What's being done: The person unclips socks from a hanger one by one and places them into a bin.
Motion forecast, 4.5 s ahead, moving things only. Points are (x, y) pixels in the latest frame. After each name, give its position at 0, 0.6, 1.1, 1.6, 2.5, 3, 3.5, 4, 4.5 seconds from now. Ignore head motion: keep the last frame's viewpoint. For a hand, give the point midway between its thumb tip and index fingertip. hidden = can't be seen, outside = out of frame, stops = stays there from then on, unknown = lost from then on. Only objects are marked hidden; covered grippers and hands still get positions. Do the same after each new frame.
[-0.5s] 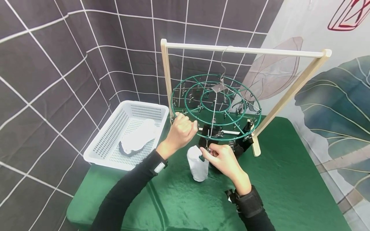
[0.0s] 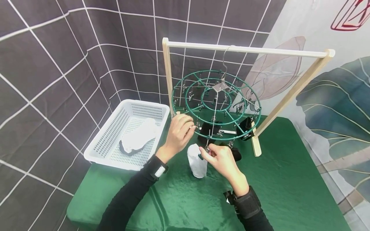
white sock: (197, 162) (195, 158) (191, 161) (191, 162) (161, 136) (147, 137) (149, 135) (148, 135) (143, 136)
left hand: (195, 126) (192, 147) (195, 149) (194, 148) (164, 122) (149, 118) (147, 128) (147, 128) (162, 109)
right hand: (210, 154) (209, 151) (210, 151) (211, 150) (215, 150) stops

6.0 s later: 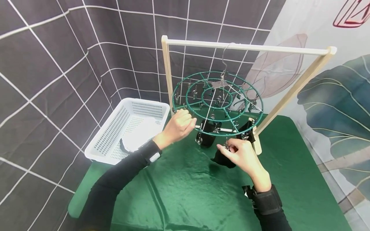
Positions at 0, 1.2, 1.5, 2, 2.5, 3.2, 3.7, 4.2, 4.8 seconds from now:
black sock: (223, 158) (208, 165) (202, 163) (202, 161) (201, 162) (197, 163) (173, 147) (144, 131) (148, 131)
left hand: (194, 123) (193, 120) (188, 116) (192, 139) (202, 149) (200, 154) (178, 129) (150, 115) (146, 124)
right hand: (228, 151) (215, 152) (212, 152) (212, 150) (214, 149) (220, 148) (221, 149) stops

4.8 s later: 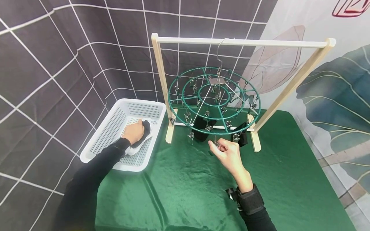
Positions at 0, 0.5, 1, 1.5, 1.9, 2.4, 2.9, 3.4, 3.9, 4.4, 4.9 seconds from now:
black sock: (202, 128) (202, 128) (202, 128) (202, 128) (202, 128) (201, 135) (192, 141) (202, 138) (198, 138) (198, 150) (193, 150)
left hand: (143, 125) (142, 125) (153, 107) (188, 122) (186, 123) (185, 123) (184, 122) (163, 118) (199, 127) (204, 131) (199, 133)
right hand: (220, 149) (218, 147) (218, 148) (217, 148) (217, 135) (205, 116) (209, 123) (213, 125) stops

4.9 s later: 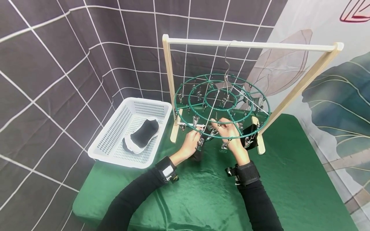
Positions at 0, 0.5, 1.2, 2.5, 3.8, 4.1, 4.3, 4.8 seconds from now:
black sock: (199, 149) (189, 145) (150, 132) (151, 131) (145, 133) stops
black sock: (250, 137) (250, 137) (250, 137) (250, 137) (250, 137) (250, 137) (250, 137) (242, 151)
left hand: (204, 133) (195, 127) (159, 120) (149, 123) (199, 128) (191, 122) (190, 121) (188, 116)
right hand: (219, 126) (223, 125) (222, 125) (222, 127) (231, 145) (266, 132) (258, 132) (252, 137)

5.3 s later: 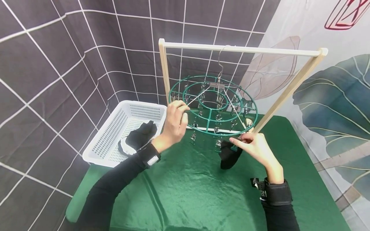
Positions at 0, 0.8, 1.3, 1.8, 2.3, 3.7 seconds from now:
black sock: (230, 155) (214, 163) (202, 159) (194, 149) (195, 154) hidden
left hand: (190, 112) (199, 121) (192, 116) (184, 137) (195, 143) unknown
right hand: (241, 145) (222, 148) (214, 148) (211, 144) (216, 144) unknown

